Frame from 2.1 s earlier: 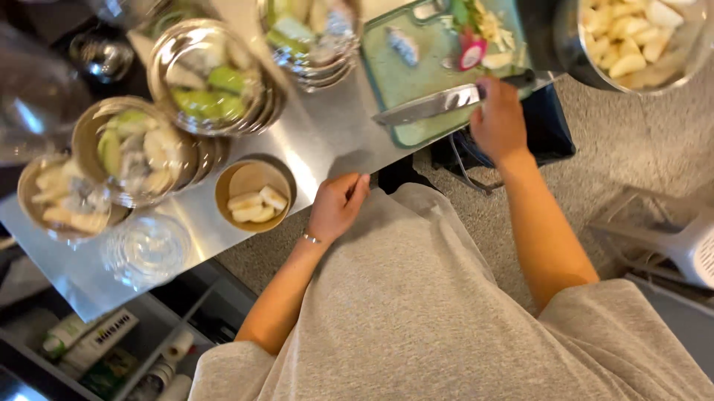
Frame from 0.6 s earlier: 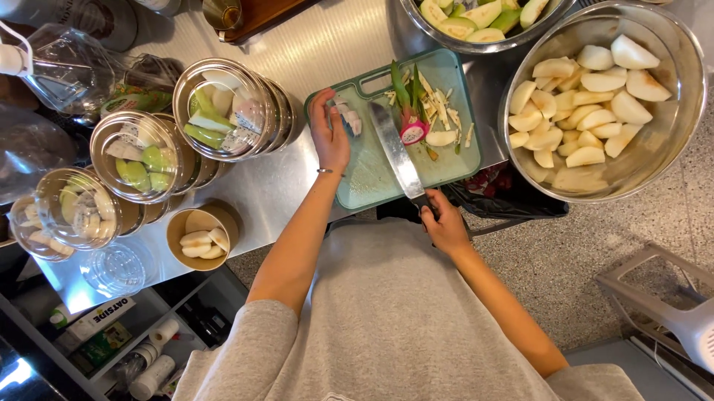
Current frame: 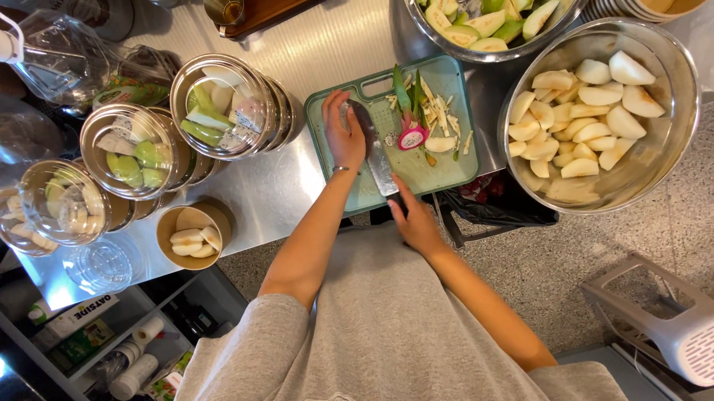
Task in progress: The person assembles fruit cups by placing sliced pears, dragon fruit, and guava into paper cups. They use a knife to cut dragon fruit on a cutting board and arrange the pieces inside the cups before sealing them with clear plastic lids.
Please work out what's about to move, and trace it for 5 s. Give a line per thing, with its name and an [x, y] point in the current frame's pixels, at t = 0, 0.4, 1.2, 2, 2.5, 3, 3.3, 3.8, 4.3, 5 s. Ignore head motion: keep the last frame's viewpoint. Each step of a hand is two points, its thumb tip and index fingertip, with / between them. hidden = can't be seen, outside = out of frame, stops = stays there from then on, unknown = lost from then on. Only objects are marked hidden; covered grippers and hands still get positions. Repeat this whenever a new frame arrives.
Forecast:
kitchen knife with black handle: [379, 167] [372, 179] [318, 212] [187, 231] [185, 221] [196, 225] [194, 231] [211, 225] [342, 174] [351, 183]
white dragon fruit slice: hidden hidden hidden [162, 230] [180, 219] [178, 216] [176, 214] [168, 225] stops
left hand: [348, 107]/[347, 93] [344, 110]/[348, 98] [234, 185]/[225, 172] [140, 241]/[129, 235] [167, 237]/[150, 230] [165, 231]/[150, 223] [161, 225]/[152, 221] [128, 250]/[128, 248] [242, 239]/[238, 235] [373, 145]/[374, 140]
right hand: [389, 203]/[393, 173] [383, 209]/[387, 184] [327, 245]/[315, 218] [161, 260]/[163, 248] [157, 249]/[157, 235] [178, 253]/[178, 234] [185, 260]/[179, 240] [210, 253]/[205, 233] [359, 206]/[355, 194] [431, 44]/[440, 14]

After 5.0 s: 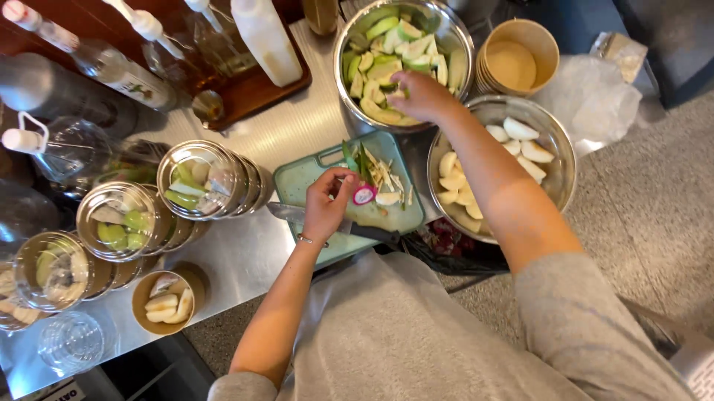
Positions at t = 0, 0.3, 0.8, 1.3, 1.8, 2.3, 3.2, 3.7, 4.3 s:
handful of green guava slices: hidden hidden hidden hidden [430, 59] [287, 221] [176, 308] [164, 300] [163, 305]
left hand: [352, 178]/[353, 176] [344, 168]/[346, 166] [349, 159]/[352, 157] [347, 156]/[352, 155] [339, 161]/[348, 162] [283, 254]/[259, 240] [159, 325]/[161, 317] [167, 309]/[160, 304] [174, 317]/[168, 309]
right hand: [390, 102]/[394, 81] [390, 128]/[394, 106] [393, 130]/[390, 106] [405, 128]/[393, 111] [417, 47]/[419, 42] [278, 193]/[276, 199] [184, 278]/[188, 276] [158, 292]/[162, 283] [157, 295]/[160, 286]

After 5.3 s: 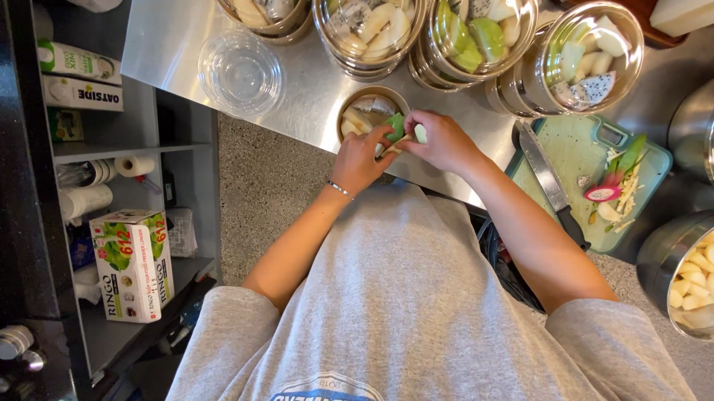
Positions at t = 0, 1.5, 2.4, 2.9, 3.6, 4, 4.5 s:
handful of green guava slices: [400, 130] [387, 135] [381, 141] [370, 132] stops
clear plastic lid: [241, 74] [241, 74] [241, 74] [241, 74] [241, 74] [241, 74] [173, 36]
left hand: [396, 154]/[391, 129] [367, 118]/[369, 103] [364, 131]/[365, 120] [372, 160]/[371, 148] [276, 128]/[269, 122] [237, 109]/[229, 94] [190, 81]/[179, 44]
right hand: [399, 147]/[409, 133] [396, 119]/[393, 96] [382, 139]/[379, 118] [449, 148]/[447, 147] [470, 187]/[474, 191] [364, 184]/[365, 179] [327, 151]/[329, 146]

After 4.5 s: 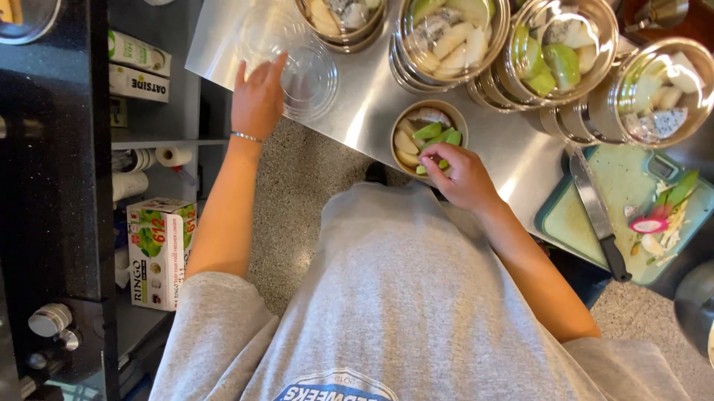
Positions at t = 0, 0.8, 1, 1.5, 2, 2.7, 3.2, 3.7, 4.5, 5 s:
white dragon fruit slice: [430, 115] [430, 115] [430, 115] [430, 115] [430, 115] [430, 115] [430, 115] [430, 115] [430, 115] [432, 131]
handful of green guava slices: [438, 139] [438, 139] [438, 139] [438, 139] [438, 139] [438, 139] [438, 139] [438, 139] [438, 139] [444, 159]
brown paper cup with fruit: [428, 138] [428, 138] [428, 138] [428, 138] [428, 138] [428, 138] [428, 138] [428, 138] [428, 138] [433, 154]
clear plastic lid: [271, 40] [226, 50] [371, 180] [435, 156] [431, 141] [437, 139] [436, 140] [436, 147] [442, 143] [436, 152]
left hand: [282, 84]/[281, 48] [221, 63]/[228, 41] [362, 179]/[377, 179] [385, 139]/[382, 119] [395, 131]/[398, 130] [420, 116]/[416, 119] [417, 126]/[411, 127] [412, 124]/[404, 127] [403, 137]/[405, 118] [386, 144]/[385, 145]
right hand: [425, 160]/[424, 155] [463, 149]/[465, 140] [426, 219]/[445, 148] [429, 193]/[456, 119] [410, 173]/[427, 113] [406, 168]/[430, 111] [406, 167]/[435, 110] [406, 169]/[432, 112] [452, 150]/[483, 111] [480, 163]/[474, 158]

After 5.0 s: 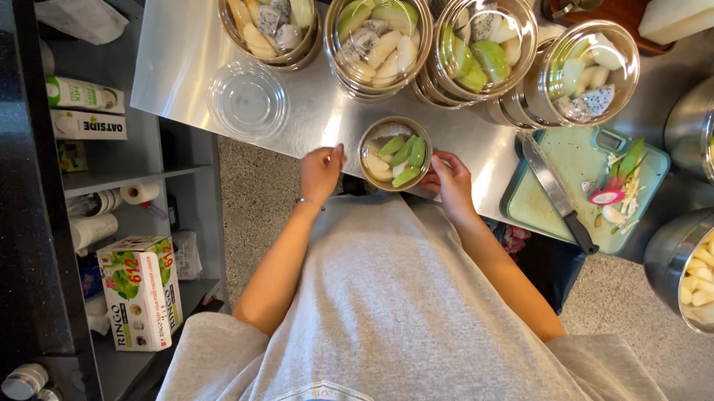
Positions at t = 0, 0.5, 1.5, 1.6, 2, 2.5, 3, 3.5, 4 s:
white dragon fruit slice: [393, 130] [392, 132] [382, 134] [382, 131] [313, 144] outside outside outside outside
handful of green guava slices: [406, 157] [406, 159] [396, 162] [396, 159] [328, 172] outside outside outside outside
brown paper cup with fruit: [395, 154] [397, 156] [389, 156] [390, 155] [327, 167] outside outside outside outside
clear plastic lid: [395, 153] [399, 153] [396, 150] [397, 149] [344, 157] outside outside outside outside
left hand: [344, 150]/[345, 151] [360, 141]/[363, 128] [355, 151]/[349, 141] [344, 159]/[338, 142] [325, 169]/[310, 151] outside outside outside outside
right hand: [438, 159]/[433, 155] [436, 159]/[431, 155] [422, 163]/[426, 152] [420, 162]/[428, 142] [366, 164]/[368, 130] [252, 48]/outside [254, 40]/[274, 1] [258, 38]/[290, 22] [275, 24]/[297, 12]

